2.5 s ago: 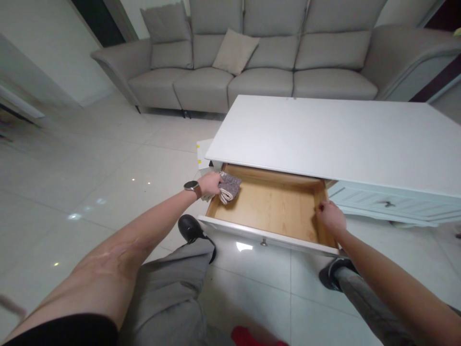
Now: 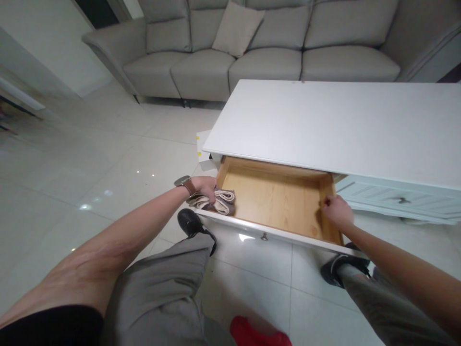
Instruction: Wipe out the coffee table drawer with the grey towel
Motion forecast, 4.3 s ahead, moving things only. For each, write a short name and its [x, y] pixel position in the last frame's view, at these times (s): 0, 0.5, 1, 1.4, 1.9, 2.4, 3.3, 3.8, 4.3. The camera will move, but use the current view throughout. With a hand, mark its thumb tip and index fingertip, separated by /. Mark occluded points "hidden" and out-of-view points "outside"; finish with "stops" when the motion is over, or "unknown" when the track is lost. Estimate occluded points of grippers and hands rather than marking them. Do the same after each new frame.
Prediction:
grey patterned towel: [219, 201] [231, 173] [231, 176] [223, 203] [244, 175] [256, 186] [282, 201] [279, 200] [238, 183]
left hand: [212, 204]/[214, 201] [223, 174]/[224, 170] [224, 181]/[224, 177] [215, 205]/[214, 203] [240, 181]/[236, 176] [248, 211]/[256, 187] [222, 184]/[216, 169] [220, 191]/[223, 183] unknown
right hand: [324, 203]/[324, 204] [324, 202]/[324, 204] [324, 202]/[323, 203] [325, 202]/[323, 202] [325, 201]/[323, 201] [325, 200]/[322, 200] [325, 202]/[326, 194] [275, 218]/[273, 198] [232, 198]/[225, 186]

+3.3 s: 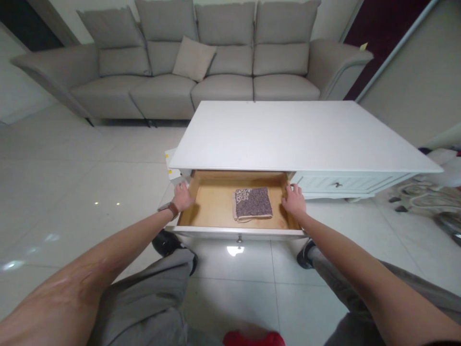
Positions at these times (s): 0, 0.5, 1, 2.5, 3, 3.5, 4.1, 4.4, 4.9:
grey patterned towel: [252, 203] [250, 203] [211, 194] [210, 189] [271, 191] [283, 188] [284, 195] [283, 187] [285, 210]
left hand: [193, 197]/[187, 184] [193, 205]/[195, 197] unknown
right hand: [285, 197]/[285, 190] [248, 220]/[244, 202] [206, 210]/[198, 199] [208, 190]/[207, 179] [274, 192]/[273, 194] [287, 190]/[282, 192] [285, 206]/[276, 201] [275, 191]/[271, 191] [287, 220]/[283, 216]

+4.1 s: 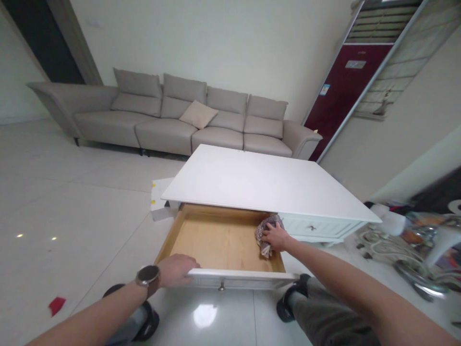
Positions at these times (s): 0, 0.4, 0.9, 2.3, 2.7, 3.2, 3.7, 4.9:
grey patterned towel: [269, 235] [267, 227] [270, 252] [273, 274] [257, 271] [229, 267] [251, 273] [247, 268]
left hand: [191, 280]/[197, 279] [190, 282]/[202, 277] [190, 281]/[199, 278] [187, 282]/[195, 277] [188, 282]/[194, 276] [189, 280]/[191, 276] [190, 282]/[190, 279] [183, 276]/[185, 280]
right hand: [269, 248]/[261, 242] [260, 231]/[257, 231] [272, 264]/[268, 259] [293, 284]/[270, 274] [270, 271]/[266, 274] [242, 271]/[235, 271] [262, 271]/[253, 269] [264, 271]/[253, 272]

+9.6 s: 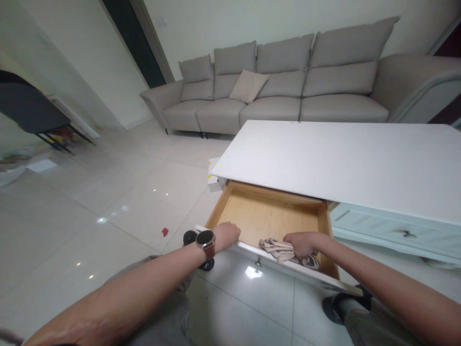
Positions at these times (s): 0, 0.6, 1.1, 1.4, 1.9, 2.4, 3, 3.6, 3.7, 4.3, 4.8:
grey patterned towel: [285, 252] [284, 212] [286, 220] [284, 220] [282, 218] [282, 219] [282, 219] [282, 219] [282, 219] [280, 216] [268, 208]
right hand: [301, 260]/[292, 258] [298, 220]/[290, 214] [298, 235]/[280, 218] [292, 233]/[276, 216] [290, 233]/[274, 216] [291, 234]/[273, 217] [290, 234]/[273, 217] [291, 234]/[273, 217] [291, 233]/[273, 217] [283, 225]/[271, 215] [271, 219]/[260, 206]

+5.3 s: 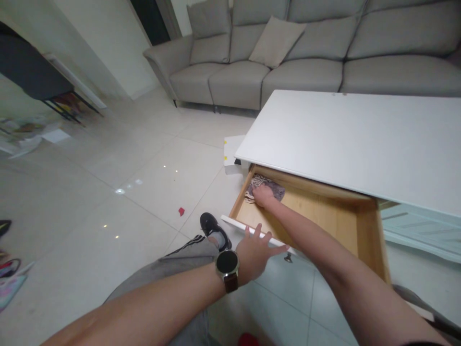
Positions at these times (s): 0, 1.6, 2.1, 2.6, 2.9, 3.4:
grey patterned towel: [264, 189] [296, 201] [295, 225] [299, 217] [272, 191] [244, 189]
left hand: [265, 261]/[288, 246] [269, 260]/[291, 244] [267, 261]/[289, 241] [293, 268]/[295, 255] [278, 265]/[295, 248] [270, 258]/[291, 251]
right hand: [258, 195]/[255, 188] [293, 212]/[285, 201] [301, 230]/[298, 222] [310, 222]/[302, 214] [279, 200]/[274, 188] [253, 200]/[239, 188]

